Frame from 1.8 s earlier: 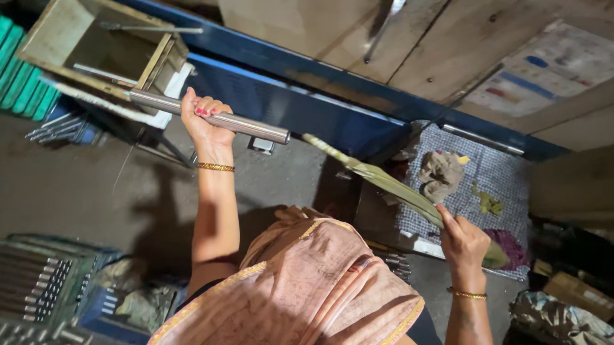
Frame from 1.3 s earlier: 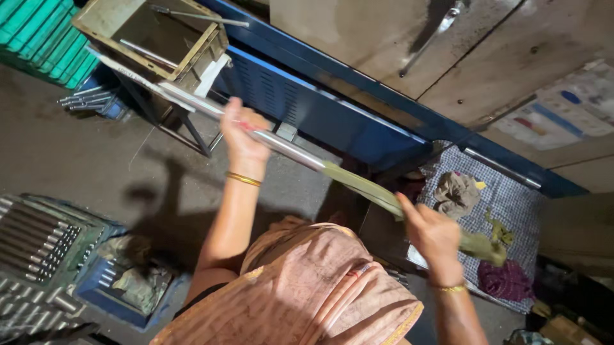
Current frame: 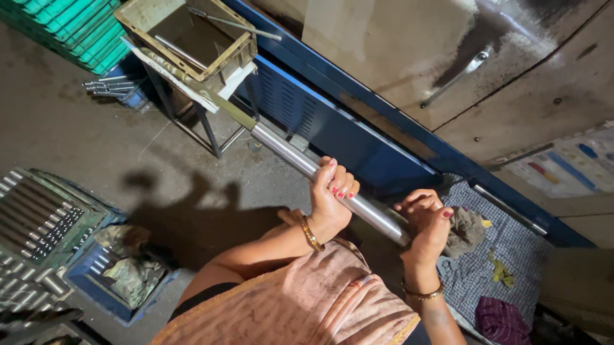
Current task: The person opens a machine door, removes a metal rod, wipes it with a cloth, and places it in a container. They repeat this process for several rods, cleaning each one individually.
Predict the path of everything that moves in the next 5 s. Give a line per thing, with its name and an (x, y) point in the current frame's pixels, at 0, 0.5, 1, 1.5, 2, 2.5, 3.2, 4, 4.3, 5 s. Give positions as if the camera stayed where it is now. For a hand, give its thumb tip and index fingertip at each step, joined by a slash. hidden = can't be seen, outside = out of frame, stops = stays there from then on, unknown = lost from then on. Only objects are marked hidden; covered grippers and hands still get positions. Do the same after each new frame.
shiny steel tube: (330, 183) (336, 173) (366, 211) (376, 218) (380, 239) (392, 232) (392, 200) (438, 227) (429, 215) (373, 197)
long olive green cleaning cloth: (230, 110) (304, 68) (463, 176) (459, 201) (502, 249) (507, 244) (506, 329) (499, 266) stops
small dark steel gauge: hidden hidden hidden hidden hidden hidden hidden (438, 253) (454, 240) (424, 228)
left hand: (332, 161)/(330, 169) (358, 163)/(347, 175) (375, 224)/(365, 214) (376, 227)/(374, 220) (377, 246)/(374, 239) (389, 241)/(383, 231) (396, 211)/(392, 205) (439, 243)/(439, 233) (433, 224)/(432, 216) (374, 200)/(377, 195)
right hand: (454, 214)/(416, 214) (406, 200)/(390, 192) (440, 187)/(421, 181) (460, 198)/(447, 196) (541, 245)/(527, 240) (450, 241)/(435, 230) (522, 333)/(502, 323) (442, 259)/(451, 255) (446, 243)/(456, 230) (409, 228)/(414, 212)

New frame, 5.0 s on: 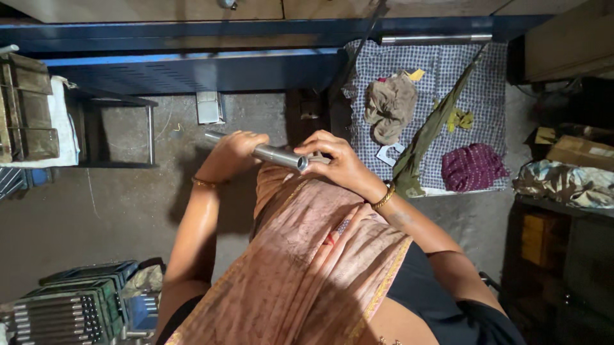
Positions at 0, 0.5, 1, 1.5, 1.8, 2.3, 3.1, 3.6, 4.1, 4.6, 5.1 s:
shiny steel tube: (259, 151) (289, 159) (285, 150) (273, 123) (298, 142) (302, 149) (457, 171) (437, 180) (421, 176) (393, 172) (447, 148)
pale blue C-shaped gauge: (389, 153) (389, 153) (389, 153) (389, 153) (389, 153) (389, 153) (389, 153) (386, 146) (383, 138) (367, 125) (359, 129)
small dark steel gauge: (318, 159) (313, 155) (315, 147) (333, 147) (312, 153) (308, 157) hidden hidden hidden hidden hidden
left hand: (263, 152)/(260, 147) (293, 163)/(295, 147) (298, 147)/(302, 139) (240, 99)/(255, 109) (288, 111)/(298, 122) (300, 117)/(322, 126) (377, 166)/(383, 162) (377, 163)/(377, 163) (384, 126)/(387, 138) (369, 106)/(367, 125) (368, 106)/(365, 132)
right hand: (303, 170)/(297, 151) (298, 175)/(291, 151) (305, 166)/(301, 131) (317, 156)/(315, 125) (295, 169)/(294, 139) (297, 171)/(289, 142) (462, 162)/(457, 160) (439, 173)/(433, 169) (410, 166)/(415, 166) (374, 169)/(389, 162) (438, 157)/(443, 145)

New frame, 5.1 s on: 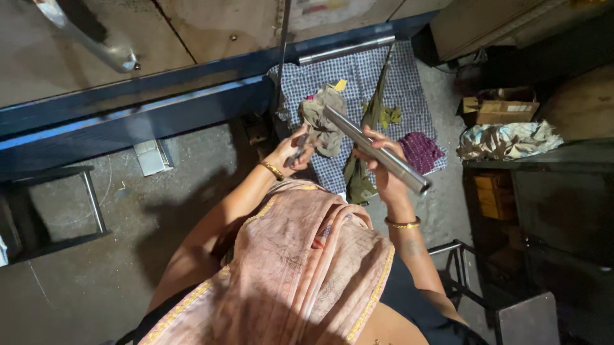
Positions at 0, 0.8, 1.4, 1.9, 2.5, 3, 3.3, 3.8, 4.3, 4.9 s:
shiny steel tube: (377, 150) (355, 153) (348, 165) (349, 170) (346, 164) (346, 162) (348, 167) (354, 188) (368, 168) (355, 162)
pale blue C-shaped gauge: (298, 149) (319, 137) (316, 132) (318, 134) (315, 129) (318, 131) (322, 130) (327, 130) (329, 145) (332, 162)
left hand: (302, 123)/(307, 148) (324, 115)/(328, 126) (319, 110)/(322, 123) (323, 113)/(326, 125) (319, 110)/(324, 121) (318, 111)/(323, 124) (326, 109)/(331, 120) (335, 113)/(337, 125) (329, 160)/(337, 152) (339, 147)/(348, 137)
right hand: (372, 160)/(374, 148) (352, 147)/(344, 154) (340, 167)/(345, 165) (340, 176)/(345, 179) (333, 170)/(344, 166) (331, 166)/(349, 161) (331, 175)/(340, 165) (340, 196)/(342, 188) (351, 169)/(359, 170) (338, 165)/(346, 159)

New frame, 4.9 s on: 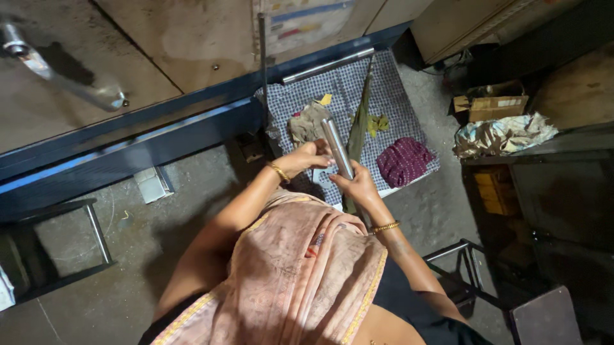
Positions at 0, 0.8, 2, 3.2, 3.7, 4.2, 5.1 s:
shiny steel tube: (346, 172) (282, 158) (72, 241) outside outside outside outside
left hand: (329, 160)/(337, 149) (254, 129)/(253, 125) outside outside outside outside outside
right hand: (330, 177)/(337, 170) (278, 178)/(286, 161) (144, 256)/(148, 245) outside/(6, 246) outside outside outside

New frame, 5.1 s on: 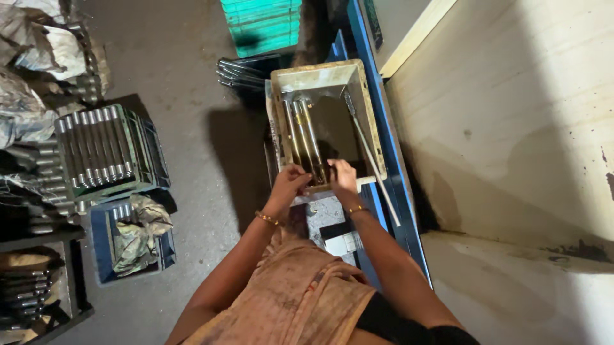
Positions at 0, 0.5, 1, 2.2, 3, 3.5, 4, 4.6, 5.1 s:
left hand: (309, 175)/(304, 175) (321, 203)/(317, 202) (340, 258)/(371, 261) outside outside outside outside stops
right hand: (331, 169)/(329, 159) (342, 223)/(348, 207) (388, 311)/(389, 304) outside outside outside outside outside outside

